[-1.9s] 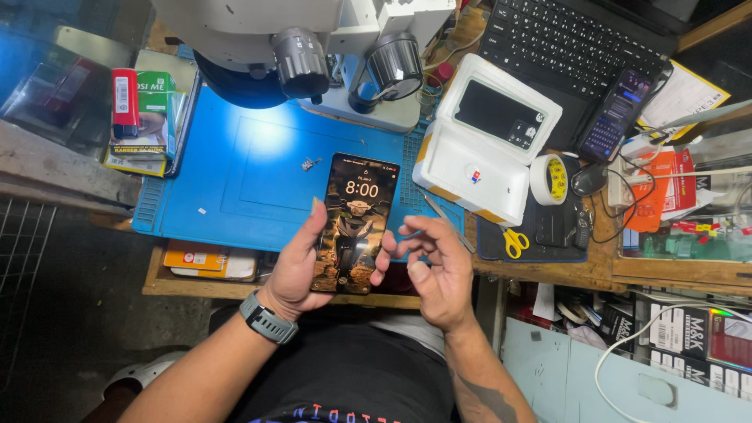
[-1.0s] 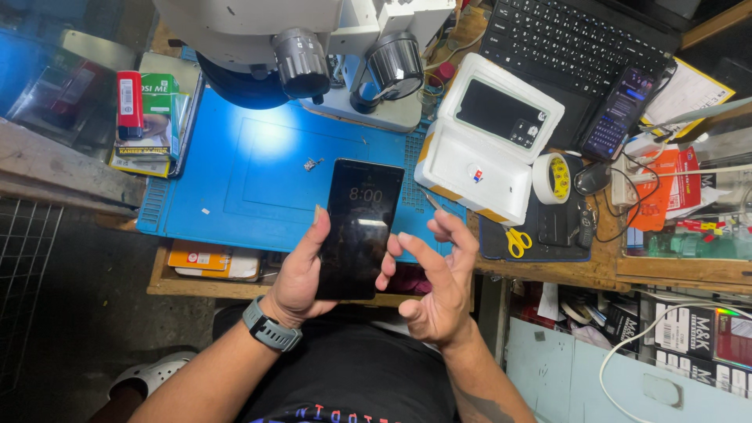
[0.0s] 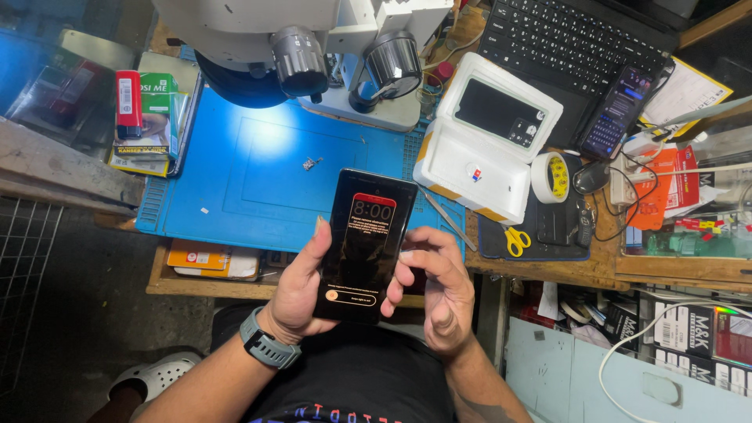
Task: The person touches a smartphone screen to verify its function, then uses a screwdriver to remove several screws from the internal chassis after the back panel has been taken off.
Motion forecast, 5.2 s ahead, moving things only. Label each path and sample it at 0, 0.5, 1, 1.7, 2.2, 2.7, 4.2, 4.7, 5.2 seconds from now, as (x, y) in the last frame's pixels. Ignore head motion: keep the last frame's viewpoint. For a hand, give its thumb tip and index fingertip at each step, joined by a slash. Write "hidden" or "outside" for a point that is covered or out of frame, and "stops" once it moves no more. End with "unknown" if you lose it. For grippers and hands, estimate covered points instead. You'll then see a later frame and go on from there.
left hand: (317, 218)/(397, 231) (318, 218)/(398, 231) (319, 217)/(403, 235) (318, 211)/(389, 226) (322, 212)/(400, 247) (321, 212)/(396, 236) (323, 220)/(407, 238) (315, 215)/(400, 234) (311, 214)/(398, 237)
right hand: (449, 315)/(401, 258) (452, 319)/(403, 256) (452, 321)/(405, 257) (388, 374)/(378, 288) (389, 328)/(400, 236) (391, 342)/(401, 248) (443, 329)/(417, 235) (437, 326)/(411, 235) (435, 328)/(404, 240)

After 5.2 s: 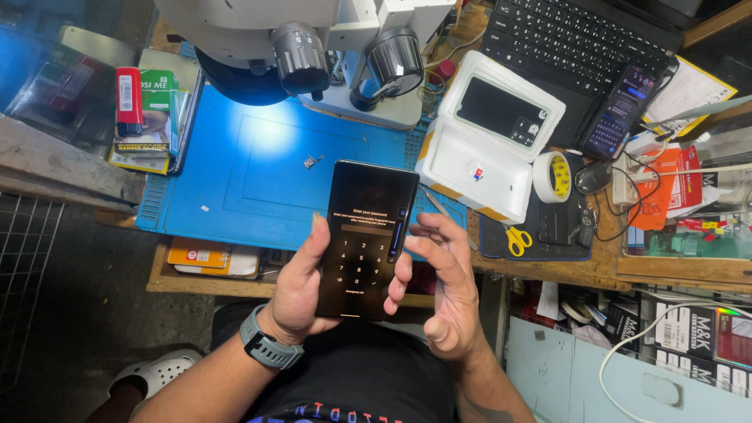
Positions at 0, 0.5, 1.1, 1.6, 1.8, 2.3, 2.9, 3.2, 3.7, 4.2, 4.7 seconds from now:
black smartphone with back panel removed: (367, 241) (364, 242) (365, 242) (334, 210) (330, 216) stops
left hand: (312, 212)/(399, 236) (309, 216)/(394, 233) (310, 216)/(395, 234) (349, 240)/(372, 208) (348, 241)/(370, 211) (348, 245)/(371, 211) (343, 240)/(358, 204) (313, 185)/(297, 161) (315, 170)/(305, 160) (308, 169)/(301, 164) (310, 167)/(303, 152)
right hand: (437, 327)/(406, 239) (434, 330)/(403, 242) (431, 330)/(402, 243) (389, 253)/(408, 213) (376, 246)/(399, 204) (379, 242)/(398, 206) (376, 244)/(398, 210) (383, 244)/(404, 209) (417, 236)/(425, 211) (530, 241)/(535, 226) (411, 280)/(412, 275)

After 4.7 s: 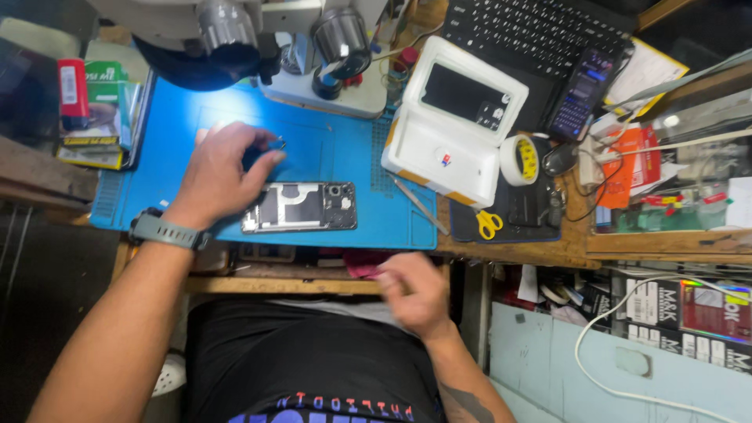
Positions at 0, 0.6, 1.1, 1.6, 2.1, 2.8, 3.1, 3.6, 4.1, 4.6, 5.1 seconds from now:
black precision screwdriver with yellow cap: hidden hidden hidden (377, 273) (397, 210) (341, 169) (341, 172) (332, 173) (347, 155) (350, 150) (339, 173)
wooden drawer: (286, 271) (294, 287) (285, 289) stops
pink cloth: (368, 266) (403, 300) (358, 314) stops
small silver metal bracket: (282, 157) (282, 157) (282, 157) (283, 158) (308, 164) (308, 160) (313, 161) (311, 155) (310, 147) (322, 151) (324, 148)
left hand: (277, 159)/(270, 144) (255, 131)/(264, 124) (269, 174)/(269, 151) (280, 168)/(272, 162) (297, 169)/(300, 177) (308, 169)/(303, 180) (309, 170)/(305, 177) (297, 160)/(287, 170) (311, 152)/(306, 166) (313, 163)/(312, 164) (288, 146)/(282, 145)
right hand: (385, 271)/(387, 266) (318, 273)/(329, 281) (319, 265)/(338, 272) (398, 282)/(399, 271) (390, 211)/(398, 203) (315, 175)/(308, 167) (313, 177)/(310, 172) (313, 175)/(314, 165) (312, 163)/(305, 152) (316, 150)/(313, 152) (329, 178)/(321, 166)

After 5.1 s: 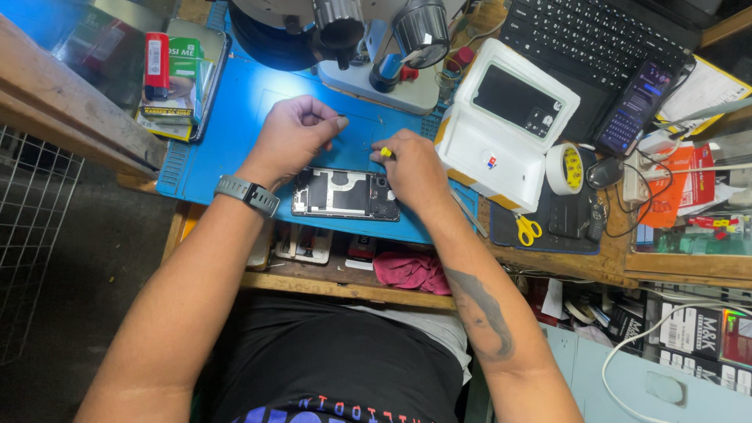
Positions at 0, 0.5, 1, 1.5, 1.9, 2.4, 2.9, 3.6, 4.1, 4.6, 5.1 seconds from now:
black precision screwdriver with yellow cap: (389, 154) (414, 132) (402, 141) (401, 147) (404, 145) (411, 139) (419, 146) (452, 176) (437, 159) (415, 151) (414, 148)
left hand: (345, 122)/(338, 122) (369, 125)/(367, 122) (366, 132)/(366, 133) (358, 131)/(359, 135) (367, 136)/(366, 141) (367, 145)/(363, 142) (342, 147)/(337, 143) (349, 151)/(353, 142) (336, 149)/(350, 139) (343, 145)/(346, 141) (344, 159)/(345, 148)
right hand: (379, 158)/(372, 145) (375, 139)/(376, 121) (377, 140)/(377, 142) (381, 144)/(379, 132) (374, 147)/(373, 139) (387, 124)/(380, 139) (394, 140)/(398, 145) (435, 165)/(434, 145) (422, 161)/(462, 138) (403, 153)/(423, 138) (401, 150)/(421, 136)

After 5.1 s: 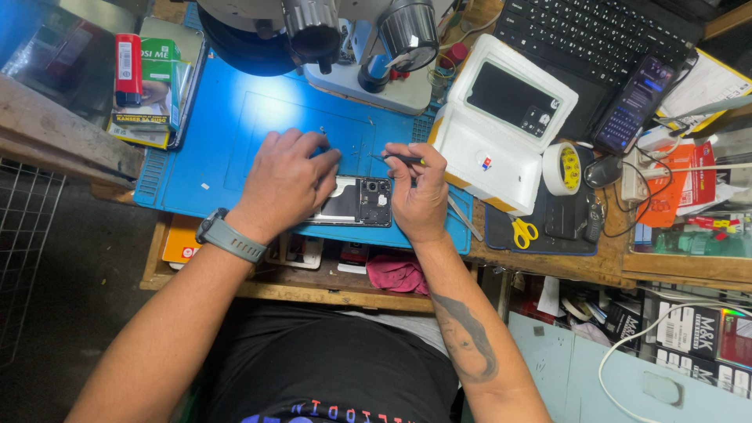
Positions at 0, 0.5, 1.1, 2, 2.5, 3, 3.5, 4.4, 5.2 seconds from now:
black precision screwdriver with yellow cap: (405, 159) (408, 158) (412, 159) outside (392, 196) (434, 226) (417, 229) (417, 147) (407, 138)
left hand: (333, 171)/(334, 159) (341, 168)/(341, 150) (371, 162)/(364, 161) (339, 217)/(340, 200) (356, 215)/(359, 201) (361, 239)/(369, 245) (365, 240)/(375, 245) (332, 205)/(299, 127) (339, 211)/(314, 139)
right hand: (392, 159)/(412, 147) (399, 159)/(422, 145) (402, 160)/(431, 139) outside (379, 206)/(385, 189) (413, 232)/(401, 223) (419, 228)/(406, 223) (412, 149)/(448, 119) (401, 139)/(425, 118)

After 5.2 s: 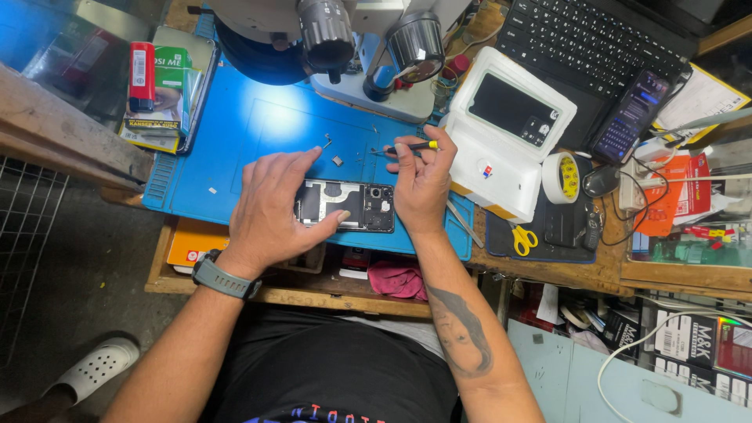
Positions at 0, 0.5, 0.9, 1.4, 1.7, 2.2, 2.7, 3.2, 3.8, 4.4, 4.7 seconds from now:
black precision screwdriver with yellow cap: (408, 147) (418, 165) (424, 162) (422, 162) (424, 166) (420, 170) (421, 172) (418, 172) (415, 171) (399, 182) (396, 182)
left hand: (340, 218)/(317, 146) (365, 185)/(356, 164) (370, 170)/(366, 169) (364, 170)/(361, 167) (372, 172)/(363, 167) (374, 174)/(365, 171) (375, 174)/(364, 173) (373, 175)/(365, 172) (374, 200)/(361, 151) (371, 263)/(376, 208) (376, 266)/(377, 208)
right hand: (402, 148)/(426, 128) (415, 163)/(444, 146) (421, 158)/(449, 143) (421, 158)/(446, 143) (419, 164)/(450, 147) (415, 169)/(447, 151) (414, 172)/(451, 152) (412, 173)/(446, 152) (412, 174)/(449, 150) (389, 186)/(418, 163) (385, 184)/(410, 163)

